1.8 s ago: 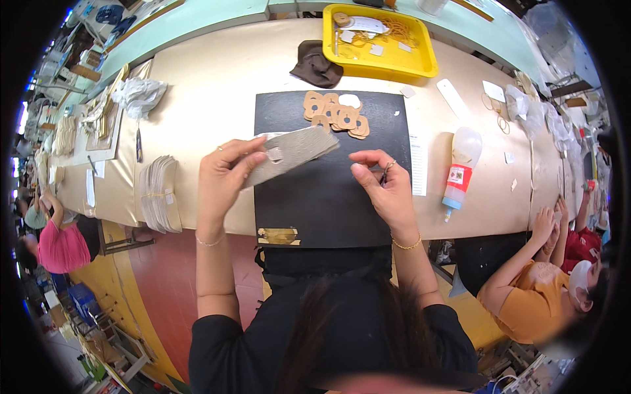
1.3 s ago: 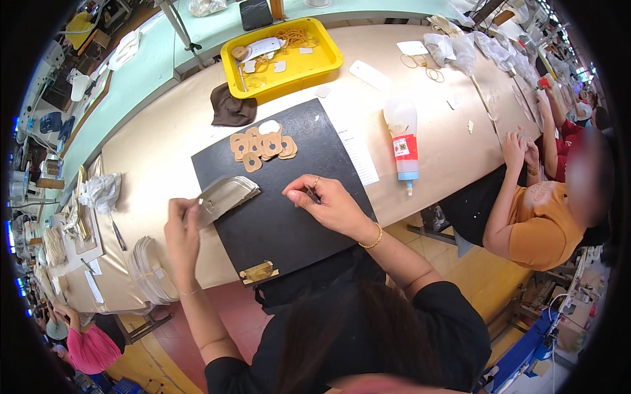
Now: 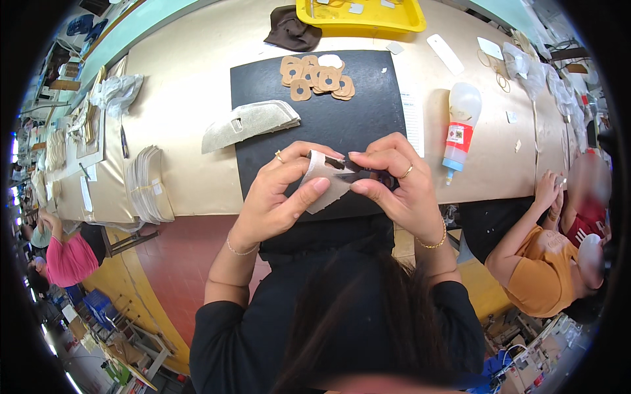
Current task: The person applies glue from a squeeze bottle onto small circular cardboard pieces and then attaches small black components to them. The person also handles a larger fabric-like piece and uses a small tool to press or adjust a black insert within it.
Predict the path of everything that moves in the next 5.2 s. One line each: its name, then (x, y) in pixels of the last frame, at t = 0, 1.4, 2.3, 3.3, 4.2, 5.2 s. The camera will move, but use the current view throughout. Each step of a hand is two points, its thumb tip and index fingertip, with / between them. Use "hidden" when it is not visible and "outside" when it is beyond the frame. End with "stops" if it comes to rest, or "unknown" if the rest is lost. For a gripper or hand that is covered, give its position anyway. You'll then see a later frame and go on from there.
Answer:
metallic fabric piece with cutout: (323, 183) (322, 186) (319, 181) (322, 181) (317, 167) (310, 127)
small dark thread snips: (363, 176) (346, 175) (359, 176) (482, 127) (454, 32) (428, 17)
glue squeeze bottle with red label and blue cap: (460, 130) (460, 130) (460, 130) (460, 130) (446, 1) outside
left hand: (327, 181)/(336, 172) (326, 187)/(331, 179) (317, 189)/(335, 180) (320, 181)/(322, 168) (318, 156)/(321, 153) (306, 140)/(304, 123)
right hand: (353, 187)/(355, 158) (349, 185)/(350, 163) (357, 191)/(353, 159) (460, 117)/(489, 112) (457, 1)/outside outside

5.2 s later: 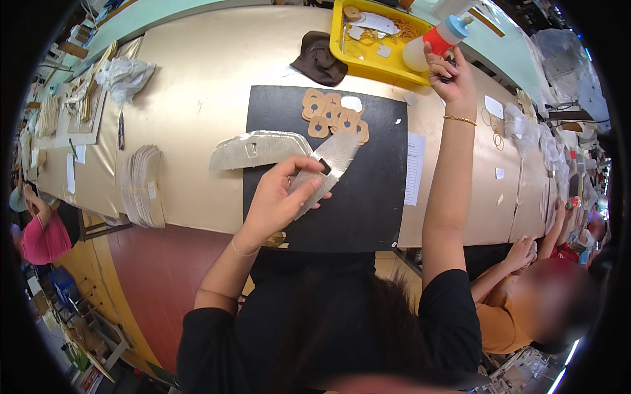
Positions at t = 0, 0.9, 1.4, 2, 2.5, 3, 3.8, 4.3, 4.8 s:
metallic fabric piece with cutout: (325, 168) (349, 206) (322, 227) (319, 262) (333, 267) (335, 263) (340, 263) stops
small dark thread snips: (449, 75) (392, 151) (365, 265) (351, 240) (348, 247) (349, 246) (360, 241) (367, 243) (365, 245)
glue squeeze bottle with red label and blue cap: (434, 42) (432, 67) stops
left hand: (320, 181)/(320, 163) (323, 208)/(327, 185) (311, 194)/(326, 205) (302, 227)/(312, 249) (314, 245)/(327, 245) (322, 244)/(335, 244) (336, 230)/(348, 242) (337, 230)/(341, 250) (341, 231)/(343, 245)
right hand: (453, 44)/(443, 47) (401, 139)/(373, 141) (341, 276)/(341, 240) (352, 257)/(348, 225) (352, 256)/(348, 233) (355, 255)/(352, 234) (366, 250)/(364, 235) (374, 247)/(372, 235) (378, 244)/(371, 237)

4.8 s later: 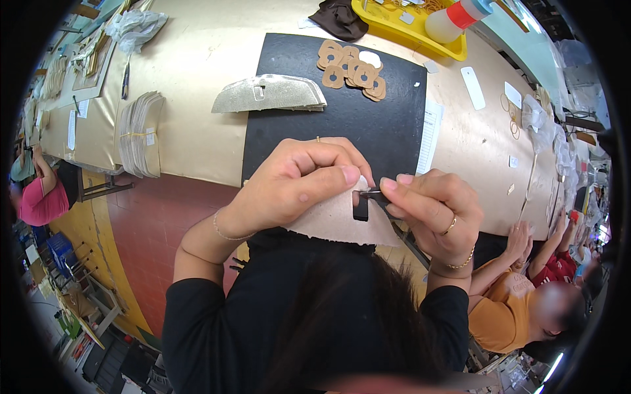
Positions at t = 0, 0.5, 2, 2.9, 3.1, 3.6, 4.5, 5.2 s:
metallic fabric piece with cutout: (347, 217) (348, 218) (352, 200) (353, 199) (351, 196) (336, 178) (305, 184) (342, 180)
small dark thread snips: (378, 196) (376, 197) (381, 211) (382, 209) (386, 202) (441, 157) (443, 147) hidden
left hand: (353, 173)/(352, 193) (359, 178)/(349, 200) (363, 164)/(355, 165) (365, 161)/(355, 165) (360, 160)/(349, 162) (323, 163)/(306, 171) (300, 143)/(317, 168) (329, 187)/(335, 141)
right hand: (391, 199)/(386, 186) (395, 201)/(387, 188) (391, 229)/(392, 200) (391, 226)/(393, 198) (396, 213)/(398, 191) (449, 153)/(435, 140) (437, 143)/(445, 123) (383, 95)/(387, 77)

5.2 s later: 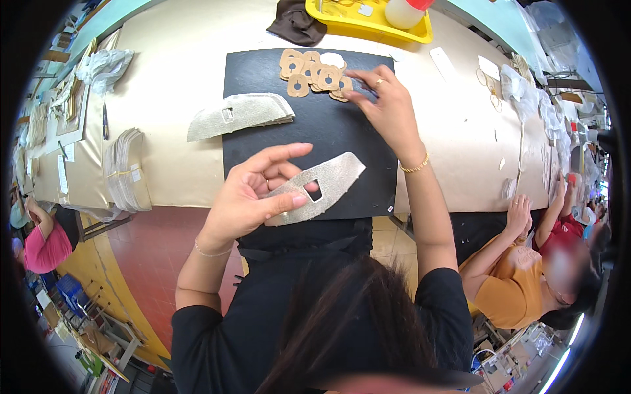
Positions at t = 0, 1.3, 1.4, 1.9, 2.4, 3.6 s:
metallic fabric piece with cutout: (317, 189) (323, 215) (322, 213) (328, 171) (329, 152) (330, 153)
small dark thread snips: hidden (347, 139) (357, 141) (377, 164) (374, 146) (374, 152)
small brown cardboard piece with hole: (341, 86) (328, 148) stops
left hand: (305, 198)/(306, 151) (323, 221)/(330, 210) (323, 220)/(330, 208) (318, 172)/(318, 157) (317, 155)/(312, 141) (316, 157)/(313, 142)
right hand: (351, 94)/(352, 75) (333, 139)/(344, 138) (336, 139)/(349, 138) (348, 167)/(354, 156) (353, 150)/(359, 136) (355, 153)/(361, 139)

